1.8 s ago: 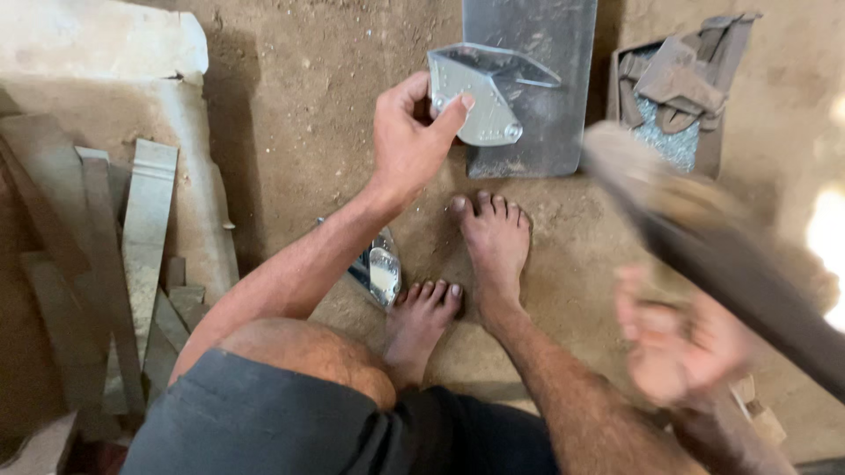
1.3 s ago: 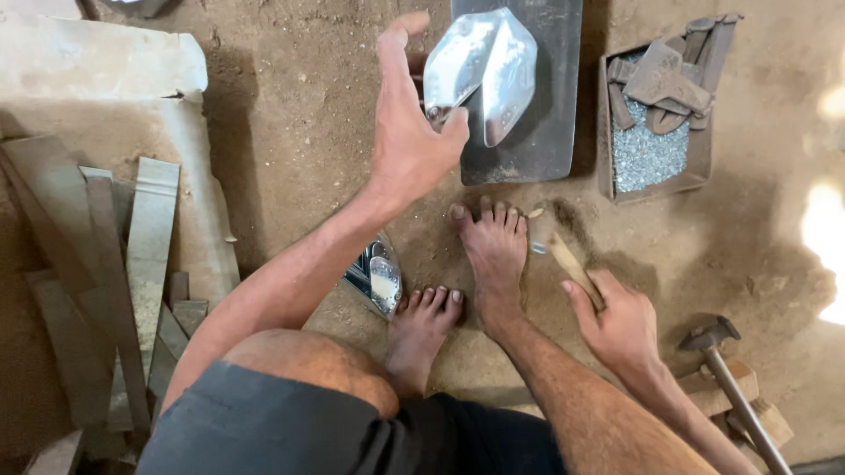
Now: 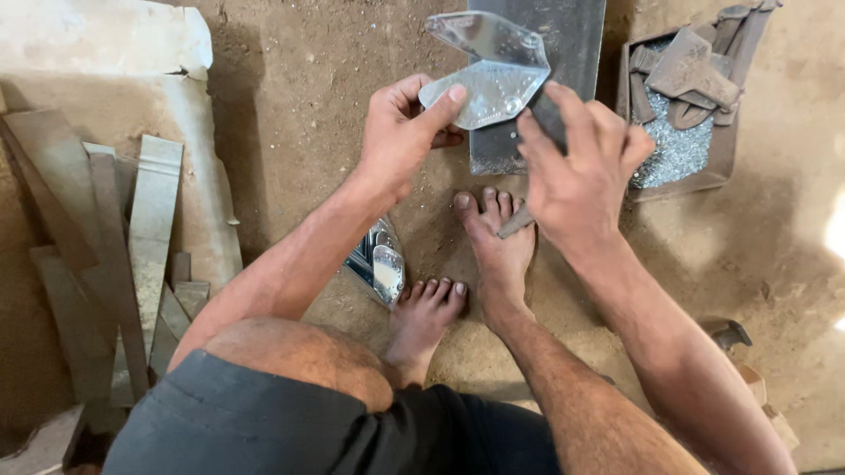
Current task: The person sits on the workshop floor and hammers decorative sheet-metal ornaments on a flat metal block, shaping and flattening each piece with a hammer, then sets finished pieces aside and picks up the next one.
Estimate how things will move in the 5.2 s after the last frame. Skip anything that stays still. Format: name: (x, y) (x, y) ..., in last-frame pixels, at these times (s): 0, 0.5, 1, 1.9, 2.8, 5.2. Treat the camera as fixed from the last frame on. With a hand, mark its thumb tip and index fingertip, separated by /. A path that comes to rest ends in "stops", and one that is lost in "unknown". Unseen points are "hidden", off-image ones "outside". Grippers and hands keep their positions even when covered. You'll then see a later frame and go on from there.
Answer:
wooden-handled cross-peen hammer: (520, 220) (571, 246) (593, 197) (568, 178) (550, 249) hidden
folded shiny sheet-metal corner piece: (491, 74) (501, 106) (501, 109) (501, 98) (384, 250) hidden
pile of folded sheet-metal corner pieces: (379, 263) (379, 263) (379, 263) (379, 263) (387, 275) outside
left hand: (458, 92)/(451, 112) (472, 116)/(459, 131) (474, 115)/(453, 135) (475, 105)/(460, 123) (390, 237)/(378, 222) outside
right hand: (536, 156)/(548, 129) (595, 303)/(605, 290) (601, 261)/(625, 256) (607, 259)/(628, 259) (551, 278)/(565, 262) (475, 83)/outside

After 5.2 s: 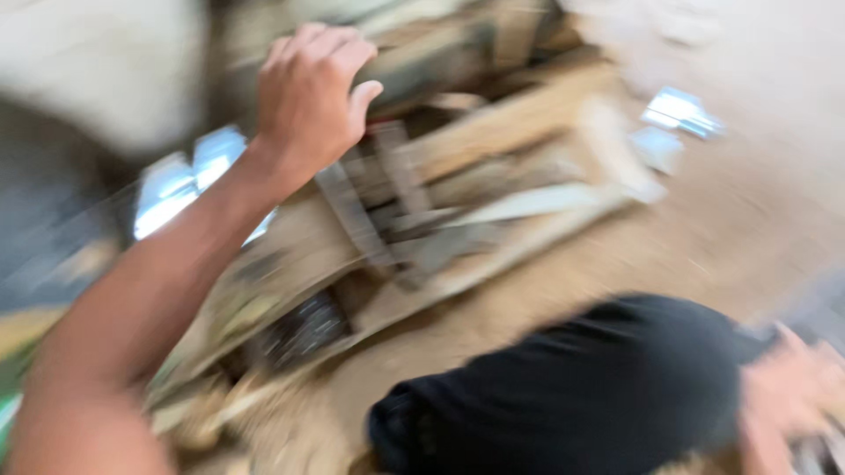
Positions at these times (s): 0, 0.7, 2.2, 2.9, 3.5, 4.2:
stack of embossed metal ornaments: (680, 112) hidden outside (835, 383) (825, 374) (807, 382)
right hand: (721, 342)/(785, 327) outside (770, 379)/(821, 378) (776, 372)/(813, 378) (759, 376)/(796, 380) (762, 398)/(765, 398)

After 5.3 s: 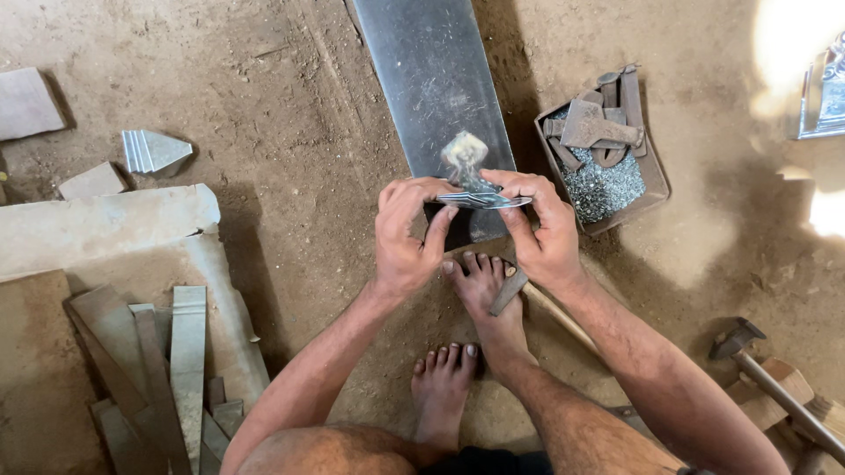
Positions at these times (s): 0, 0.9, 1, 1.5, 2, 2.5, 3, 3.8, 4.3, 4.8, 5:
stack of embossed metal ornaments: (475, 193) (468, 175) (482, 179) (486, 172) (463, 254) (354, 210) (359, 210) (343, 211) (367, 203) (324, 220) (324, 220)
left hand: (451, 208)/(448, 195) (452, 214)/(440, 163) (460, 218)/(445, 164) (478, 238)/(459, 165) (454, 309)/(435, 211) (345, 228)/(349, 188) (363, 232)/(358, 191) (343, 241)/(310, 196) (355, 236)/(331, 206) (423, 172)/(365, 121) (418, 184)/(394, 155)
right hand: (502, 204)/(505, 194) (475, 213)/(483, 187) (479, 210)/(487, 189) (479, 197)/(483, 177) (457, 279)/(455, 260) (595, 206)/(606, 185) (596, 203)/(594, 197) (594, 209)/(589, 200) (595, 208)/(592, 201) stops

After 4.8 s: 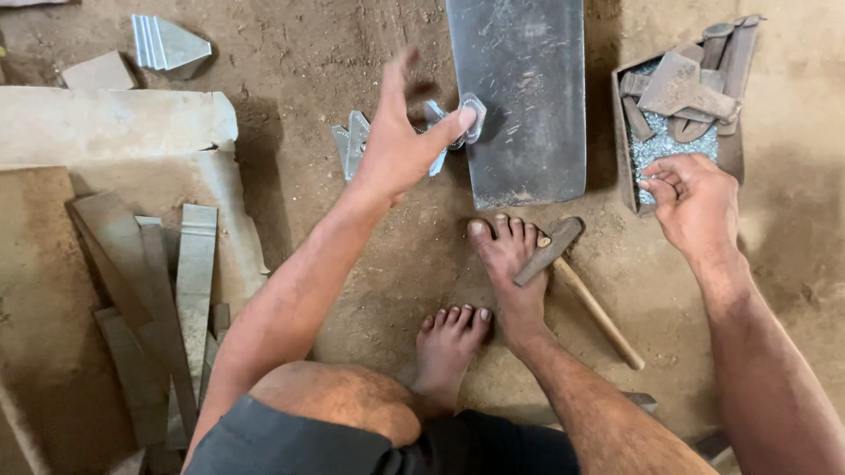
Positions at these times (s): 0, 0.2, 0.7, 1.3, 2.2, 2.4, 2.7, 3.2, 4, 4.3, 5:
wooden-handled cross-peen hammer: (574, 281) (574, 281) (574, 281) (574, 281) (577, 280) (600, 284) (617, 232) (592, 201) (635, 244) (644, 250) (585, 281)
embossed spade-tipped metal ornament: (457, 125) (463, 135) (479, 122) (495, 151) (482, 142) (482, 145) (479, 141) (483, 147) (482, 148) (482, 145) (485, 185)
left hand: (471, 115)/(414, 43) (461, 129)/(438, 90) (461, 125)/(443, 71) (457, 156)/(466, 124) (460, 131)/(453, 144) (466, 136)/(455, 152) (459, 132)/(456, 140) (466, 135)/(453, 153) (466, 137)/(452, 155) (465, 138)/(455, 153) (453, 174)/(456, 184)
right hand: (649, 181)/(649, 173) (651, 180)/(653, 174) (734, 162)/(726, 173) (669, 195)/(667, 185) (577, 305)/(591, 294) (614, 328)/(629, 326) (623, 288)/(641, 284) (607, 265)/(626, 265) (644, 292)/(661, 274) (614, 299)/(621, 281) (586, 304)/(605, 300)

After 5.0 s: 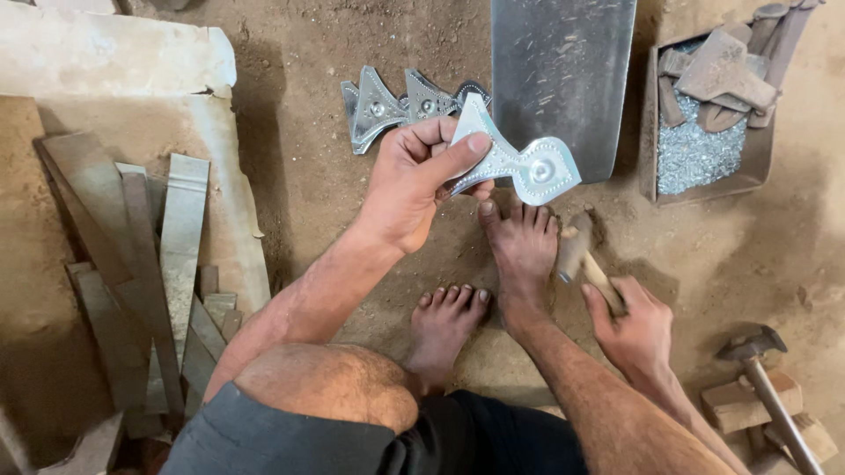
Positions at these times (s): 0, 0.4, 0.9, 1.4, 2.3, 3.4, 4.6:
wooden-handled cross-peen hammer: (589, 268) (569, 251) (567, 250) (693, 270) (600, 268) (571, 262) (566, 248)
embossed spade-tipped metal ornament: (508, 158) (520, 172) (551, 219) (506, 67) (512, 114) (496, 89) (493, 106)
left hand: (476, 144)/(477, 154) (490, 155)/(485, 162) (510, 225)/(513, 213) (481, 67)/(468, 74) (512, 108)/(505, 82) (484, 56)/(481, 49) (478, 92)/(479, 83)
right hand: (587, 291)/(606, 288) (568, 279)/(590, 275) (569, 281)/(591, 278) (630, 258)/(630, 244) (612, 299)/(633, 307) (483, 213)/(509, 200) (572, 283)/(590, 266)

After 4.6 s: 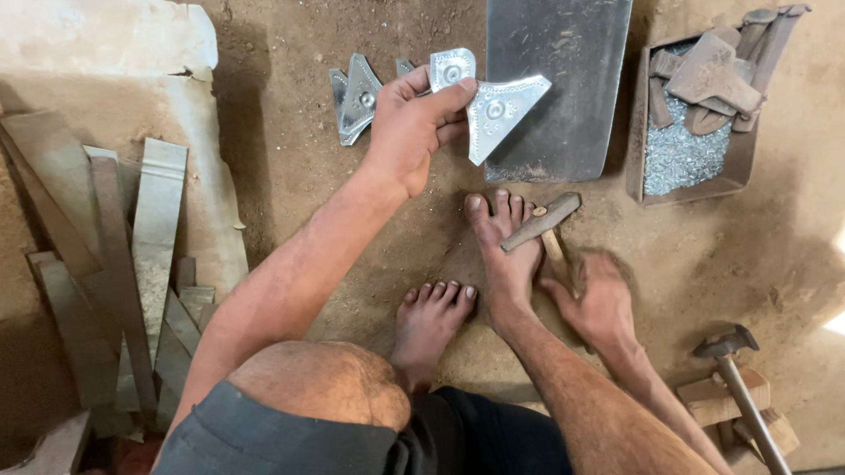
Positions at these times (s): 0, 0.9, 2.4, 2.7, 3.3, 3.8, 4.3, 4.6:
wooden-handled cross-peen hammer: (552, 247) (612, 228) (546, 270) (569, 281) stops
stack of embossed metal ornaments: (363, 99) (363, 99) (363, 99) (363, 99) (396, 98) (383, 106) stops
embossed spade-tipped metal ornament: (486, 100) (489, 110) (424, 187) (402, 241) stops
embossed spade-tipped metal ornament: hidden hidden hidden hidden (395, 92) (386, 101) (382, 124) (396, 139)
left hand: (470, 86)/(471, 78) (481, 91)/(471, 96) (439, 170)/(430, 154) (433, 186)/(418, 161) (424, 115)/(409, 55) (409, 107)/(383, 42) (384, 89)/(383, 102) (387, 87)/(396, 109)
right hand: (557, 281)/(575, 264) (614, 264)/(635, 245) (596, 281)/(593, 277) (610, 260)/(608, 248) (587, 267)/(589, 268) (581, 249)/(581, 241) (532, 166)/(539, 159) (513, 127)/(522, 113)

